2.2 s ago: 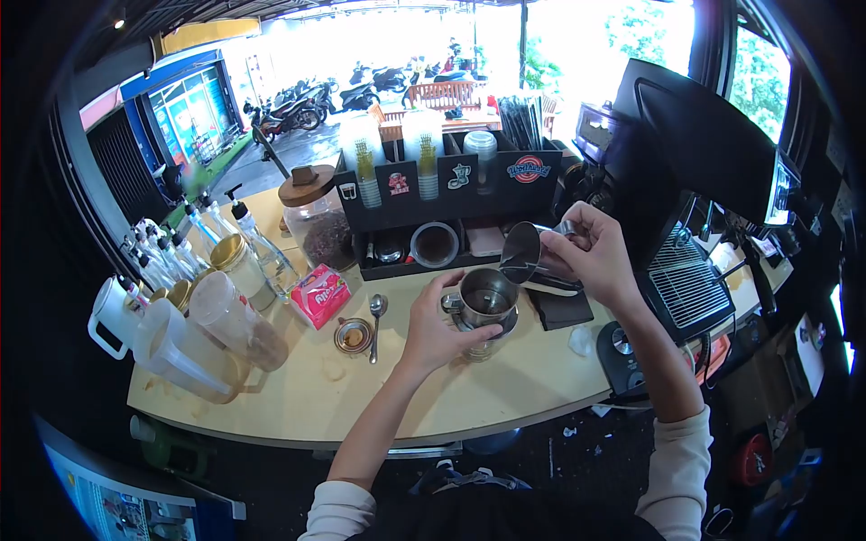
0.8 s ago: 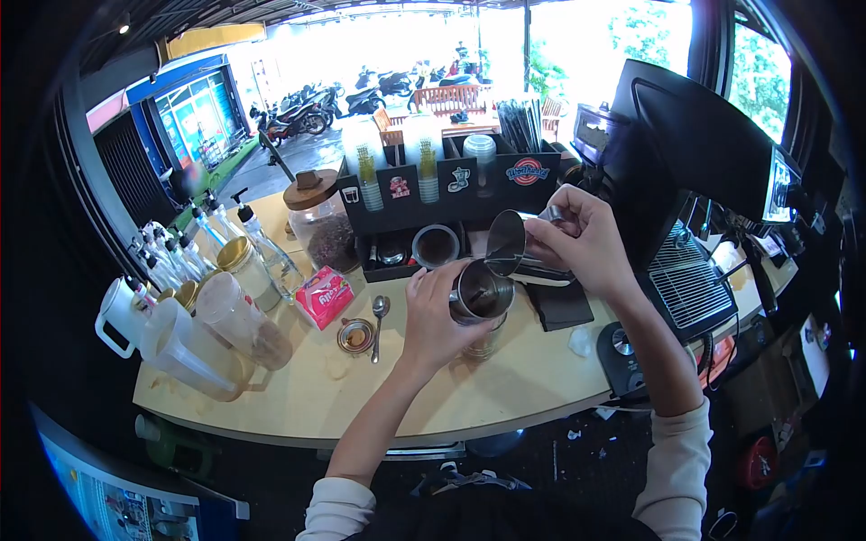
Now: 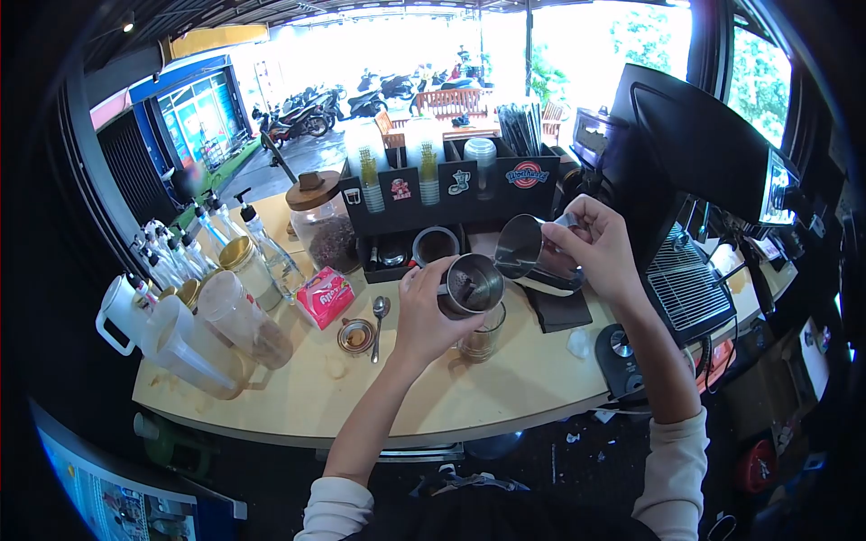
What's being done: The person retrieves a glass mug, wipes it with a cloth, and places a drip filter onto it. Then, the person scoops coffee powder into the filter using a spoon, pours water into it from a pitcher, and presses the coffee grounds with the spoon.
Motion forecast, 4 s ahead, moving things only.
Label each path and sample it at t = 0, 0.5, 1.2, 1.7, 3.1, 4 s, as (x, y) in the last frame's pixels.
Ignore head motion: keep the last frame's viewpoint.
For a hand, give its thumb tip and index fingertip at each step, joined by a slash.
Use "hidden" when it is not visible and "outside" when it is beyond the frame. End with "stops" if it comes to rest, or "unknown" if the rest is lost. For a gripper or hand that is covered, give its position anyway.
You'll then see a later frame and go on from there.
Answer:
steel drip coffee filter: (472, 287) (475, 282) (480, 285) (483, 294) (483, 303) (483, 303)
small steel pitcher: (537, 253) (540, 289) (515, 304) (509, 303) (512, 312) (512, 312)
dark grey cloth: (559, 308) (559, 308) (559, 308) (559, 308) (584, 285) (571, 302)
round steel filter lid: (356, 335) (356, 335) (356, 335) (356, 335) (355, 336) (421, 316)
left hand: (484, 316)/(459, 261) (488, 309)/(464, 254) (483, 317)/(472, 255) (495, 323)/(468, 267) (369, 355)/(334, 316) (428, 337)/(397, 291)
right hand: (545, 226)/(565, 234) (562, 272)/(569, 282) (539, 294)/(545, 303) (534, 298)/(533, 304) (624, 264)/(627, 257) (621, 282)/(630, 274)

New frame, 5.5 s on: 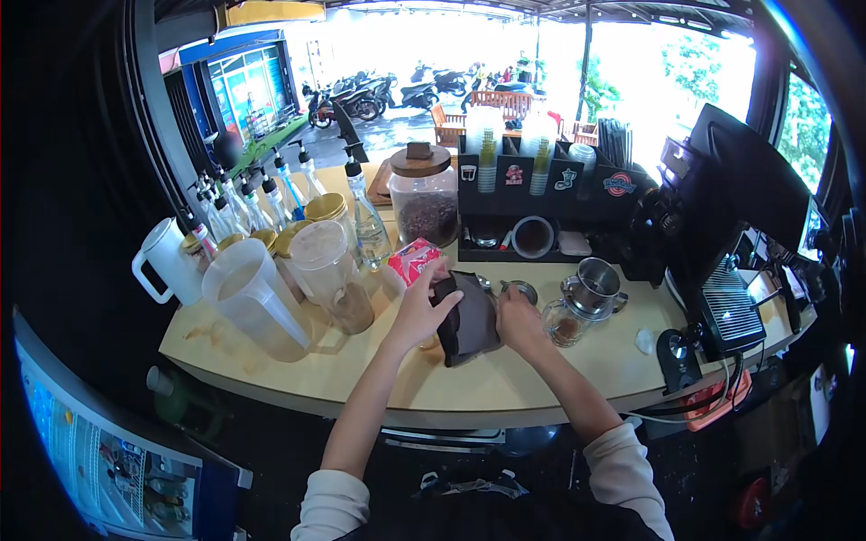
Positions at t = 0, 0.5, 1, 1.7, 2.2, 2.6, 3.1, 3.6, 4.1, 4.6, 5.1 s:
dark grey cloth: (468, 318) (452, 301) (450, 319) (431, 372) (608, 377) (530, 354) (458, 366) (459, 364) (436, 371) stops
tall clear plastic jar of coffee powder: (333, 277) (333, 277) (333, 277) (333, 277) (333, 277) (333, 277) (333, 270) (373, 263) (471, 269) (490, 298) (489, 300)
translucent round plastic jar lid: (319, 243) (319, 243) (319, 243) (319, 243) (319, 243) (319, 243) (320, 243) (361, 230) (470, 232) (491, 251) (485, 218)
left hand: (460, 294)/(448, 265) (395, 346)/(374, 310) (365, 353)/(355, 326) (404, 352)/(396, 327) (430, 355)/(426, 327) (414, 348)/(407, 321) (362, 300)/(306, 279) (400, 295)/(349, 256) (493, 302)/(450, 254) (514, 322)/(476, 270) (498, 330)/(470, 262)
right hand: (497, 310)/(504, 303) (439, 311)/(449, 282) (438, 336)/(438, 310) (406, 396)/(411, 363) (609, 384)/(612, 370) (533, 362)/(542, 342) (425, 354)/(442, 323) (429, 364)/(450, 336) (451, 365)/(455, 346) (470, 280)/(501, 234) (481, 262)/(470, 182)

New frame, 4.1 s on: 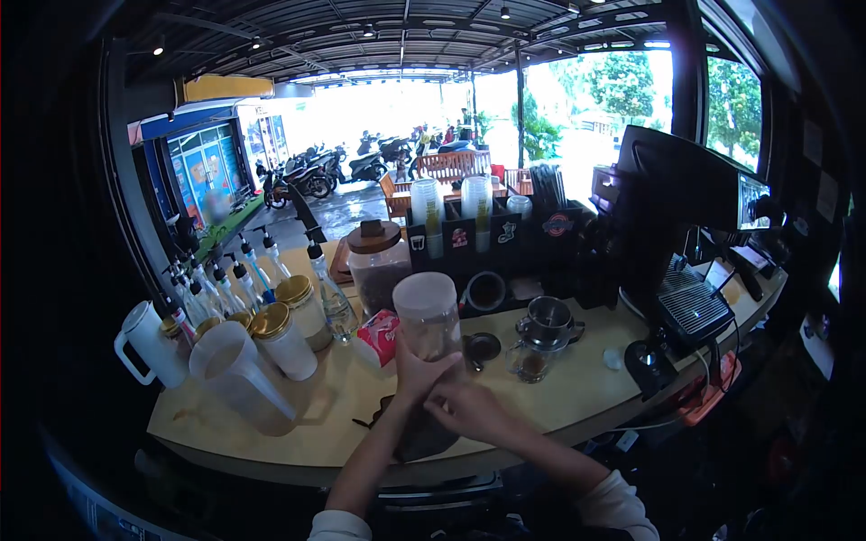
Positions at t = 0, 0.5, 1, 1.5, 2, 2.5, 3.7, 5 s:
tall clear plastic jar of coffee powder: (432, 329) (454, 351) (452, 353) (460, 347) (460, 347) (458, 344) (458, 365) (490, 346)
translucent round plastic jar lid: (425, 296) (443, 310) (430, 283) (392, 309) (387, 339) (400, 376) stops
left hand: (456, 354)/(411, 318) (479, 368)/(436, 328) (466, 378)/(430, 322) (417, 342)/(362, 288) (408, 360)/(373, 324) (466, 385)/(416, 333) (473, 386)/(432, 343) (492, 385)/(448, 344)
right hand: (427, 414)/(428, 398) (430, 337)/(452, 293) (435, 320)/(416, 253) (391, 339)/(398, 284) (415, 327)/(419, 288) (445, 324)/(442, 322) (455, 383)/(453, 373) (524, 337)/(512, 338)

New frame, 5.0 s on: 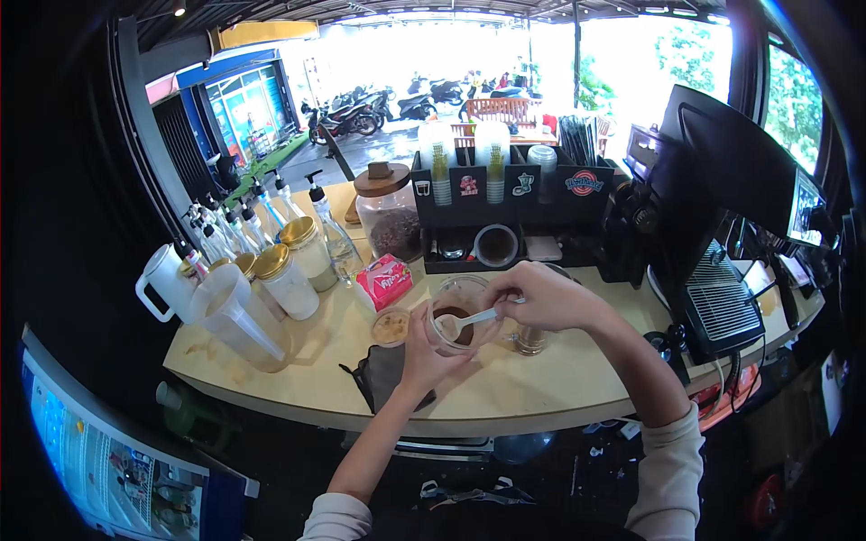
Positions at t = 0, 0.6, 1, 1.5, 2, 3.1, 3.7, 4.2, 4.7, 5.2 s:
tall clear plastic jar of coffee powder: (459, 315) (460, 312) (461, 300) (438, 293) (435, 293) (434, 293) (429, 294) (433, 293) stops
white plastic spoon: (474, 318) (491, 288) (555, 259) (591, 267) (586, 270) (597, 279) (581, 287) (510, 258) (451, 308) (455, 306)
left hand: (475, 353)/(432, 302) (484, 348)/(435, 317) (491, 334)/(432, 308) (469, 328)/(418, 298) (468, 331)/(412, 298) (469, 329)/(418, 297) (465, 331)/(415, 300) (468, 330)/(408, 306) (467, 330)/(415, 300) (451, 336)/(403, 323)
right hand: (503, 310)/(490, 308) (532, 288)/(526, 285) (594, 267)/(584, 259) (616, 276)/(611, 265) (613, 279)/(609, 269) (619, 292)/(618, 279) (613, 303)/(608, 289) (568, 273)/(556, 259) (492, 261)/(480, 250) (587, 295)/(586, 294)

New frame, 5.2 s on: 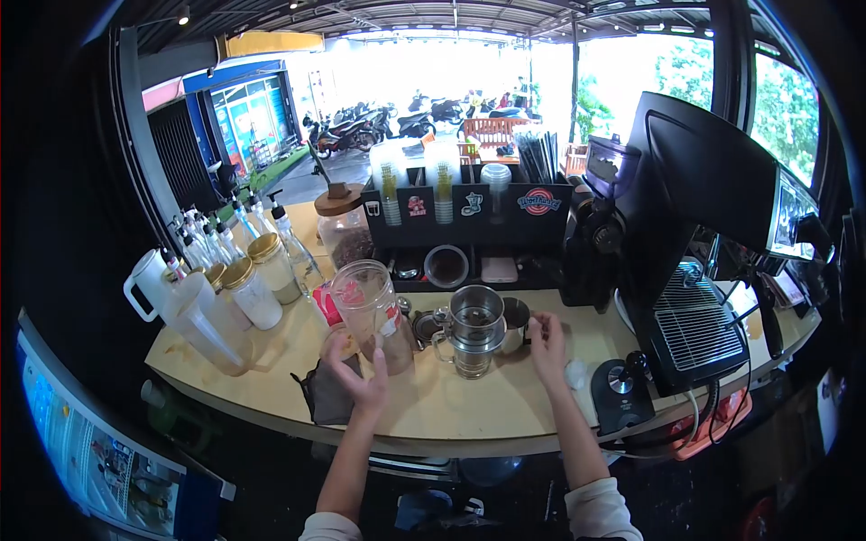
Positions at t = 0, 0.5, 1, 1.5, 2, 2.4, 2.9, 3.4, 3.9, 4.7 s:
small steel pitcher: (513, 326) (514, 327) (519, 327) (524, 285) (501, 262) (503, 254) (500, 253) (504, 254) (504, 251) (500, 244)
left hand: (380, 354)/(333, 337) (482, 339)/(443, 284) (481, 349)/(466, 306) stops
right hand: (534, 320)/(535, 318) (529, 326)/(527, 335) (543, 323)/(544, 331) (563, 271)/(575, 278) (529, 249)/(544, 248) (526, 244)/(543, 241) (520, 243)/(538, 240) (521, 243)/(540, 241) (521, 240)/(541, 238) (515, 230)/(536, 229)

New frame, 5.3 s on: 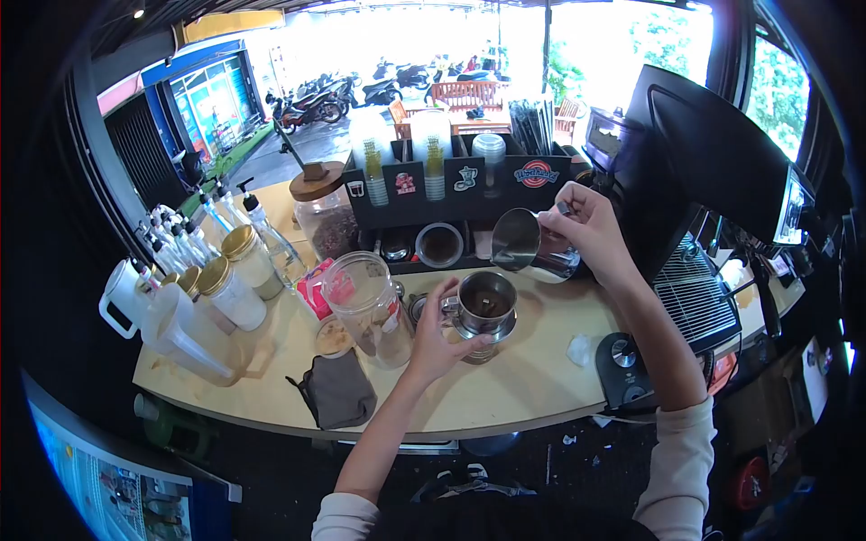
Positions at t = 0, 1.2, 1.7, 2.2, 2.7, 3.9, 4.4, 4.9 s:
small steel pitcher: (533, 246) (525, 304) (522, 306) (521, 306) (520, 307) (527, 315) stops
metal teaspoon: (399, 289) (399, 289) (408, 300) (405, 304) (422, 301) (518, 275) (509, 280) (512, 285)
left hand: (489, 335)/(456, 285) (430, 337)/(412, 317) (418, 333)/(406, 318) (411, 333)/(410, 334) (419, 327)/(413, 329) (500, 336)/(456, 265) (497, 337)/(459, 266) (497, 337)/(462, 271)
right hand: (540, 216)/(561, 219) (548, 295)/(553, 303) (548, 300)/(553, 309) (547, 302)/(556, 310) (545, 303)/(552, 309) (525, 267)/(522, 263) (516, 280)/(512, 279) (517, 297)/(510, 286)

